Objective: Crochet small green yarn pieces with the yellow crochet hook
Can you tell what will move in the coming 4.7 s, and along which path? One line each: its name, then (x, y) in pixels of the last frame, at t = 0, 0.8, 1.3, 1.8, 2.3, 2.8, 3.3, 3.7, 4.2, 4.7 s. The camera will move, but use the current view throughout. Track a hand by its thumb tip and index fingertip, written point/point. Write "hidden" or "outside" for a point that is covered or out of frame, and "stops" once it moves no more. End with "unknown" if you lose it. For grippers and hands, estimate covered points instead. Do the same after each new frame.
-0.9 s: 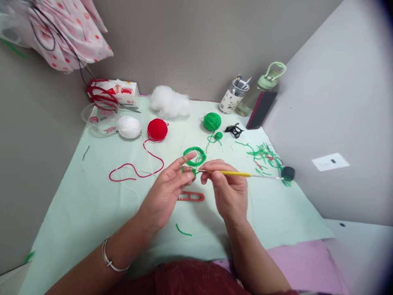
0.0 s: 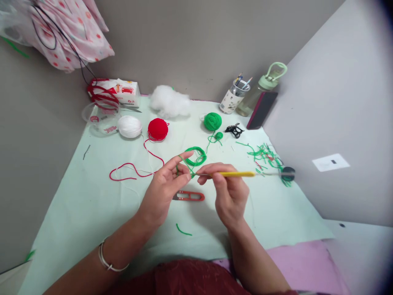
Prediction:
yellow-handled crochet hook: (239, 174) (212, 201) (234, 172) (206, 209) (230, 188) (232, 179) (210, 209) (237, 174) (244, 170) (240, 171)
left hand: (194, 172)/(194, 155) (196, 172)/(196, 159) (200, 174)/(200, 160) (197, 172)/(196, 158) (199, 174)/(198, 161) (198, 174)/(197, 157) (196, 171)/(191, 156) (197, 173)/(196, 159) stops
right hand: (213, 174)/(203, 173) (199, 180)/(191, 174) (212, 168)/(204, 170) (201, 184)/(190, 179) (201, 179)/(193, 173) (210, 172)/(203, 171) (200, 184)/(187, 179) (214, 172)/(204, 171) (218, 169)/(210, 168) (217, 172)/(207, 170)

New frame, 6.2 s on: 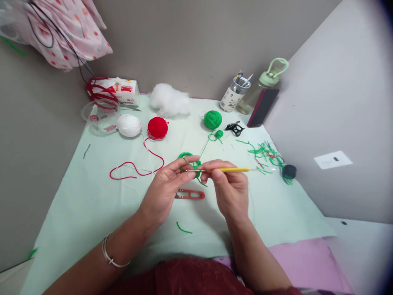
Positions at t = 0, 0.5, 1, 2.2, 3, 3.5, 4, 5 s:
yellow-handled crochet hook: (235, 170) (205, 203) (235, 174) (212, 206) (220, 194) (235, 172) (234, 160) (236, 165)
green crocheted yarn piece: (193, 166) (193, 163) (195, 169) (191, 166) (192, 170) (193, 174) (194, 176) (196, 174)
right hand: (213, 168)/(204, 168) (200, 181)/(189, 176) (207, 171)/(198, 168) (201, 183)/(189, 176) (203, 177)/(196, 169) (211, 169)/(204, 169) (219, 161)/(211, 166) (218, 165)/(210, 167)

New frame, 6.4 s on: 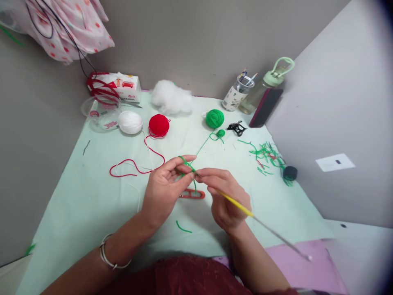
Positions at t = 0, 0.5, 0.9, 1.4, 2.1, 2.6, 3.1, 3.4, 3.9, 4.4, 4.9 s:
yellow-handled crochet hook: (237, 204) (225, 204) (237, 200) (234, 171) (237, 162) (238, 165) (240, 167) (237, 163) (237, 170) (231, 184) (228, 187)
left hand: (197, 173)/(195, 163) (195, 171)/(194, 158) (196, 171)/(197, 156) (199, 176)/(200, 160) (199, 175)/(205, 161) (197, 175)/(206, 159) (199, 177)/(203, 156) (197, 175)/(202, 156) (201, 175)/(200, 158) (201, 171)/(194, 151) (200, 169)/(196, 151)
right hand: (210, 185)/(199, 182) (201, 183)/(195, 175) (206, 182)/(201, 176) (212, 170)/(205, 171) (224, 162)/(216, 167) (224, 165)/(217, 169) (224, 165)/(218, 167) (223, 163)/(218, 165) (217, 167)/(210, 165) (200, 177)/(194, 169) (207, 172)/(200, 168)

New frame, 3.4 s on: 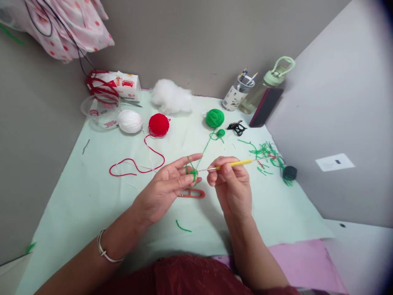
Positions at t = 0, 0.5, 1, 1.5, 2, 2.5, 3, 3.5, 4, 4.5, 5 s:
yellow-handled crochet hook: (237, 163) (237, 169) (231, 184) (228, 186) (235, 176) (237, 172) (249, 170) (245, 172) stops
left hand: (197, 175)/(202, 155) (201, 175)/(200, 157) (201, 170)/(194, 150) (200, 168)/(196, 150) (203, 172)/(199, 153) (202, 172)/(201, 160) (198, 170)/(198, 161) (199, 169)/(195, 169) (200, 169)/(198, 159) (198, 169)/(192, 153) (197, 171)/(192, 152)
right hand: (223, 162)/(218, 165) (217, 167)/(210, 165) (200, 176)/(194, 169) (207, 171)/(200, 167) (209, 169)/(203, 168) (214, 168)/(209, 168) (226, 164)/(220, 165) (221, 167)/(215, 168) (219, 167)/(213, 168) stops

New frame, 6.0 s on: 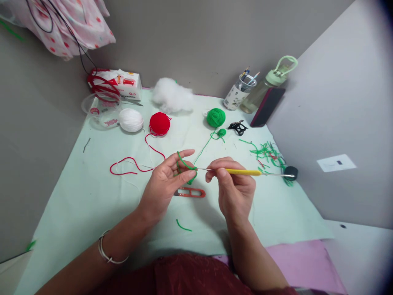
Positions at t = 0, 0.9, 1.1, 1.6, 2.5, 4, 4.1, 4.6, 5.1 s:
yellow-handled crochet hook: (243, 171) (236, 173) (237, 172) (237, 184) (238, 168) (235, 169) (237, 167) (237, 171) (240, 163)
left hand: (198, 170)/(193, 152) (201, 172)/(194, 152) (202, 173)/(195, 155) (201, 170)/(198, 154) (200, 173)/(197, 153) (202, 173)/(199, 156) (203, 174)/(198, 155) (202, 176)/(192, 149) (199, 175)/(195, 153)
right hand: (218, 168)/(213, 170) (209, 170)/(204, 170) (212, 169)/(206, 168) (209, 173)/(202, 169) (216, 166)/(209, 166) (214, 166)/(208, 168) (215, 165)/(208, 166) (212, 167)/(206, 167) (224, 163)/(213, 169)

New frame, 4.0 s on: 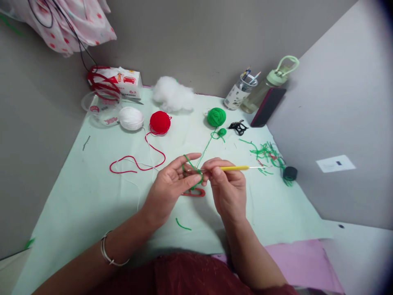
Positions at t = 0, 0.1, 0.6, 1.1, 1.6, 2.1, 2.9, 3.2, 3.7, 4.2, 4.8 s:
yellow-handled crochet hook: (235, 168) (237, 167) (237, 171) (240, 162) (239, 209) (242, 190) (217, 206) (240, 170) (240, 164) (250, 187) (228, 212)
green crocheted yarn piece: (197, 179) (196, 178) (197, 175) (193, 179) (189, 178) (193, 179) (194, 180) (195, 179) (194, 176) (186, 173) (185, 174)
left hand: (202, 172)/(199, 155) (203, 173)/(199, 154) (202, 175)/(193, 148) (199, 174)/(196, 152) (198, 172)/(194, 152) (195, 169)/(197, 155) (201, 169)/(201, 157) (200, 170)/(200, 157) (197, 171)/(198, 158) (195, 171)/(196, 156) (199, 174)/(195, 156)
right hand: (215, 165)/(208, 167) (215, 165)/(209, 166) (212, 166)/(206, 166) (225, 162)/(213, 168) (208, 186)/(198, 182) (211, 177)/(201, 174) (203, 177)/(196, 170) (216, 167)/(208, 167) (223, 163)/(212, 166) (217, 179)/(206, 176) (203, 184)/(193, 177)

